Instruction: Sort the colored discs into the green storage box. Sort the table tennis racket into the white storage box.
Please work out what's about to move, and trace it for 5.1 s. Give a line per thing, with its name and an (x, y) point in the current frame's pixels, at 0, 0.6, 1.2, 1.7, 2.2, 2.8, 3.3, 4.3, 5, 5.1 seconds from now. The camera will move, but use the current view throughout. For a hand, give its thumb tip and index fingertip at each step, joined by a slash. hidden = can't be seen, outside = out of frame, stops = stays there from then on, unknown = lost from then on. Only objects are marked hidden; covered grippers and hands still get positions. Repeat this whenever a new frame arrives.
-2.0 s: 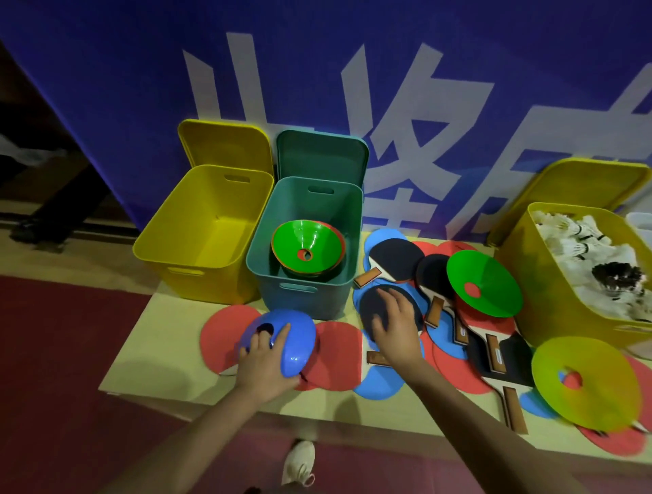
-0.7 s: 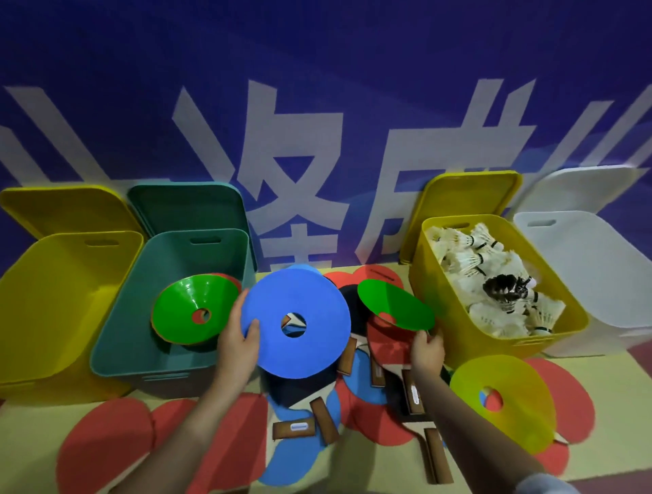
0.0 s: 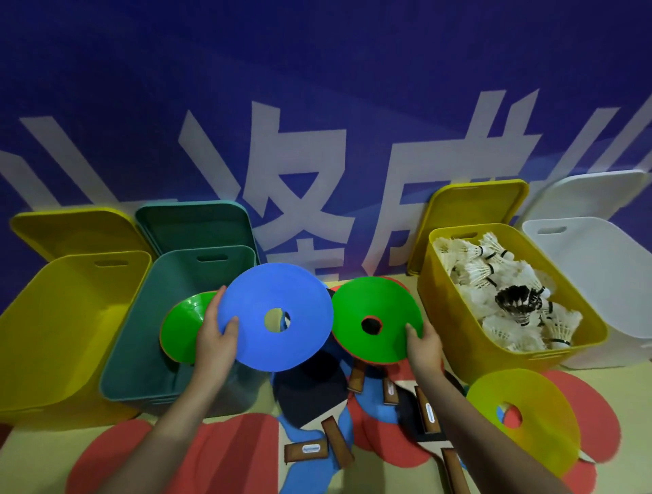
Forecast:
blue cone disc: (276, 317) (198, 303) (201, 323) (201, 297) stops
green cone disc: (376, 320) (287, 290) (220, 327) (206, 321) (192, 331) (197, 338) stops
yellow cone disc: (525, 420) (525, 420) (525, 420) (525, 420) (525, 420) (525, 420) (509, 419) (353, 332) (185, 302) (187, 306)
red table tennis racket: (411, 361) (411, 361) (411, 361) (411, 361) (411, 361) (411, 361) (412, 356) (261, 314) (84, 357) (82, 352)
left hand: (233, 318)/(223, 289) (159, 313)/(148, 283) (187, 326)/(188, 308) (165, 295)/(168, 274) (133, 317)/(139, 293) (337, 357)/(344, 337) (405, 356)/(384, 347) (220, 294)/(224, 278) (32, 339)/(40, 321) (28, 337)/(38, 319)
right hand: (407, 326)/(413, 319) (320, 312)/(331, 293) (268, 337)/(283, 307) (247, 318)/(262, 287) (216, 334)/(232, 306) (460, 387)/(466, 372) (560, 429)/(604, 426) (402, 339)/(400, 314) (224, 299)/(236, 268) (225, 304)/(235, 275)

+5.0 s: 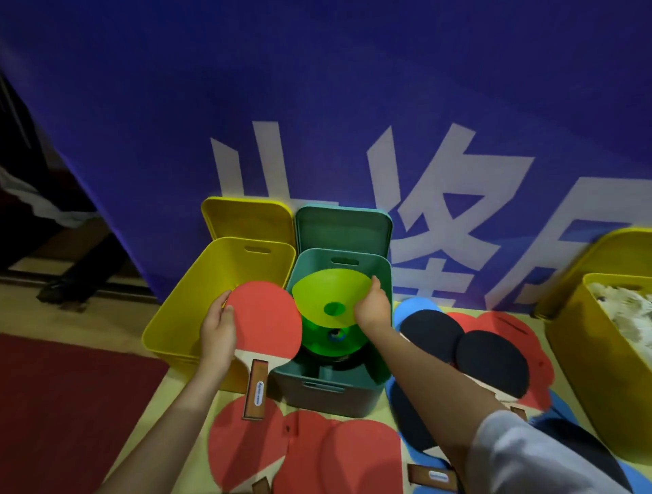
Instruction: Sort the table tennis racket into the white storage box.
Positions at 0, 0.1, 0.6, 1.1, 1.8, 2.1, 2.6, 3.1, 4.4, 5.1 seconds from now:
yellow cone disc: (332, 298) (332, 302) (333, 319) stops
red table tennis racket: (263, 328) (261, 324) (298, 329) (379, 323) (416, 341) (413, 352) (414, 354) (498, 347) outside outside
black table tennis racket: (492, 366) (492, 366) (492, 366) (492, 366) (493, 361) (492, 356) (475, 331) (608, 344) outside outside
left hand: (228, 304)/(230, 289) (225, 301)/(228, 287) (262, 306)/(266, 292) (341, 301)/(343, 287) (377, 319)/(374, 304) (374, 327)/(373, 312) (377, 328)/(377, 311) (450, 312)/(454, 294) outside outside
right hand: (367, 303)/(377, 276) (365, 307)/(373, 282) (374, 310)/(374, 286) (493, 382)/(525, 390) (493, 373)/(533, 393) (506, 376)/(532, 382) (484, 345)/(498, 313) (642, 360)/outside outside outside

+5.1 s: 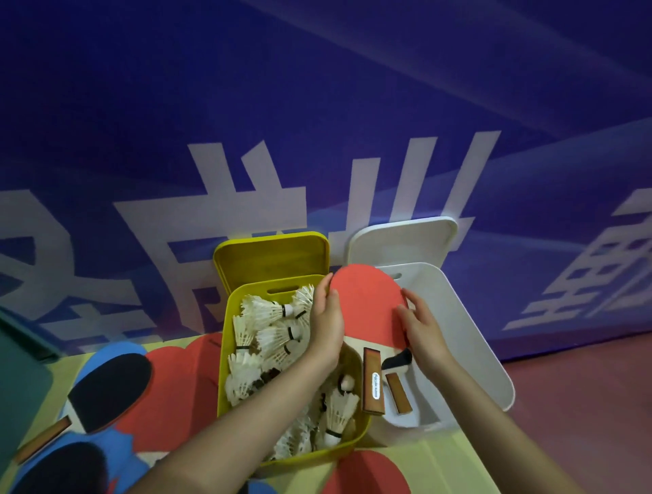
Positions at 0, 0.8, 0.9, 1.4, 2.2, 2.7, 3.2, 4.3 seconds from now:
red table tennis racket: (368, 311) (384, 341) (386, 343) (383, 349) (375, 369) stops
black table tennis racket: (63, 471) (63, 471) (63, 471) (63, 471) outside outside (65, 489) (214, 356)
black table tennis racket: outside outside outside outside outside outside outside (316, 336)
left hand: (332, 287)/(333, 271) (239, 331)/(228, 319) (232, 332)/(234, 318) (227, 333)/(224, 313) outside outside outside/(2, 471) (158, 367)/(146, 340)
right hand: (401, 302)/(399, 291) (404, 337)/(406, 327) (397, 339)/(408, 332) (387, 329)/(400, 320) (154, 488)/(145, 492) outside outside/(192, 486) (355, 329)/(365, 302)

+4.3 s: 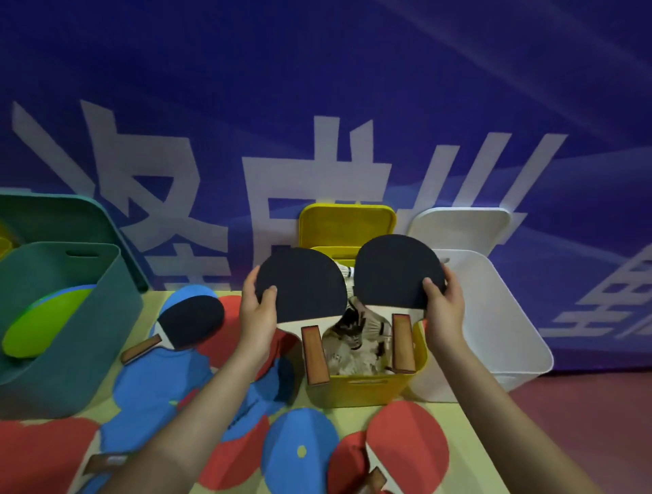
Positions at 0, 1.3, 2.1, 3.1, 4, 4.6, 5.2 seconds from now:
black table tennis racket: (303, 291) (367, 286) (457, 295) (435, 315) stops
black table tennis racket: (397, 279) (423, 318) (440, 314) hidden hidden hidden hidden
red table tennis racket: (405, 448) (405, 448) (405, 448) (405, 448) (407, 447) (382, 441) (296, 436)
red table tennis racket: (230, 341) (230, 341) (230, 341) (230, 341) (230, 341) (244, 350) (252, 350)
left hand: (271, 286)/(261, 266) (340, 280)/(331, 263) (419, 292)/(409, 270) (414, 289)/(412, 273) (282, 426)/(284, 412) (231, 357)/(220, 349) (239, 353)/(229, 333)
right hand: (427, 279)/(436, 261) (435, 305)/(446, 297) (476, 291)/(478, 284) (462, 290)/(454, 287) (405, 444)/(447, 437) (411, 428)/(429, 414) (334, 429)/(357, 411)

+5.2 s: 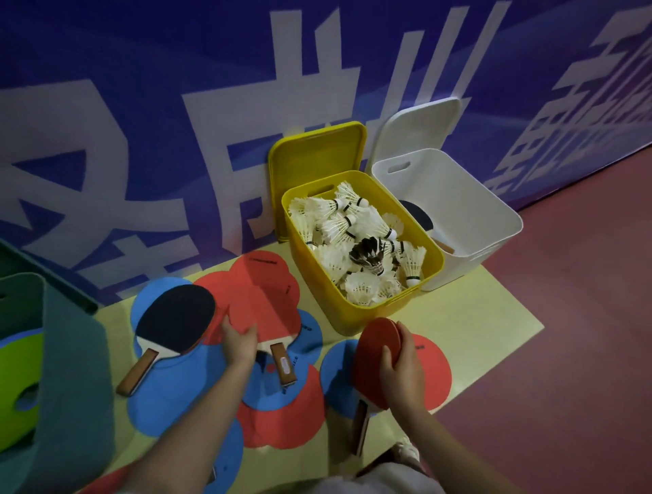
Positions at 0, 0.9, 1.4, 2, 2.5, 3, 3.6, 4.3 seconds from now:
red table tennis racket: (375, 366) (458, 331) (511, 232) (538, 166) (452, 185) (477, 176) (477, 176) hidden
red table tennis racket: (263, 317) (292, 312) (324, 260) (420, 187) (398, 181) (405, 183) (417, 203) (419, 210)
left hand: (255, 325)/(231, 311) (254, 309)/(247, 288) (288, 274)/(274, 254) (395, 186)/(380, 173) (376, 183)/(360, 172) (385, 186)/(369, 175) (405, 203)/(384, 189) (406, 197)/(388, 188)
right hand: (387, 345)/(398, 323) (474, 304)/(475, 288) (479, 215)/(477, 204) (480, 166)/(477, 157) (405, 200)/(400, 194) (417, 179)/(408, 184) (424, 187)/(417, 178) (429, 187)/(423, 180)

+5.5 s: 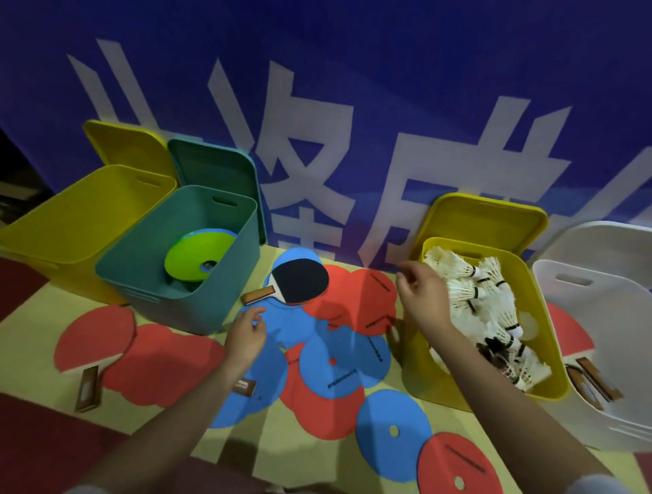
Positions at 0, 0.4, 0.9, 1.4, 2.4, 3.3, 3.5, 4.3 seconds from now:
black table tennis racket: (296, 282) (296, 282) (297, 281) (307, 282) (498, 274) (622, 323) (577, 326) (574, 340)
red table tennis racket: (192, 371) (192, 371) (195, 374) (206, 369) (384, 290) (553, 307) (544, 303) (551, 317)
left hand: (259, 322)/(265, 310) (176, 350)/(178, 339) (177, 361)/(158, 352) (183, 359)/(174, 323) (347, 260)/(350, 240) (533, 271)/(539, 255) (529, 271)/(529, 255) (541, 282)/(548, 266)
right hand: (399, 276)/(397, 268) (314, 285)/(331, 288) (302, 280)/(311, 290) (323, 282)/(325, 284) (549, 275)/(548, 261) outside (606, 315)/(601, 304) (582, 328)/(584, 324)

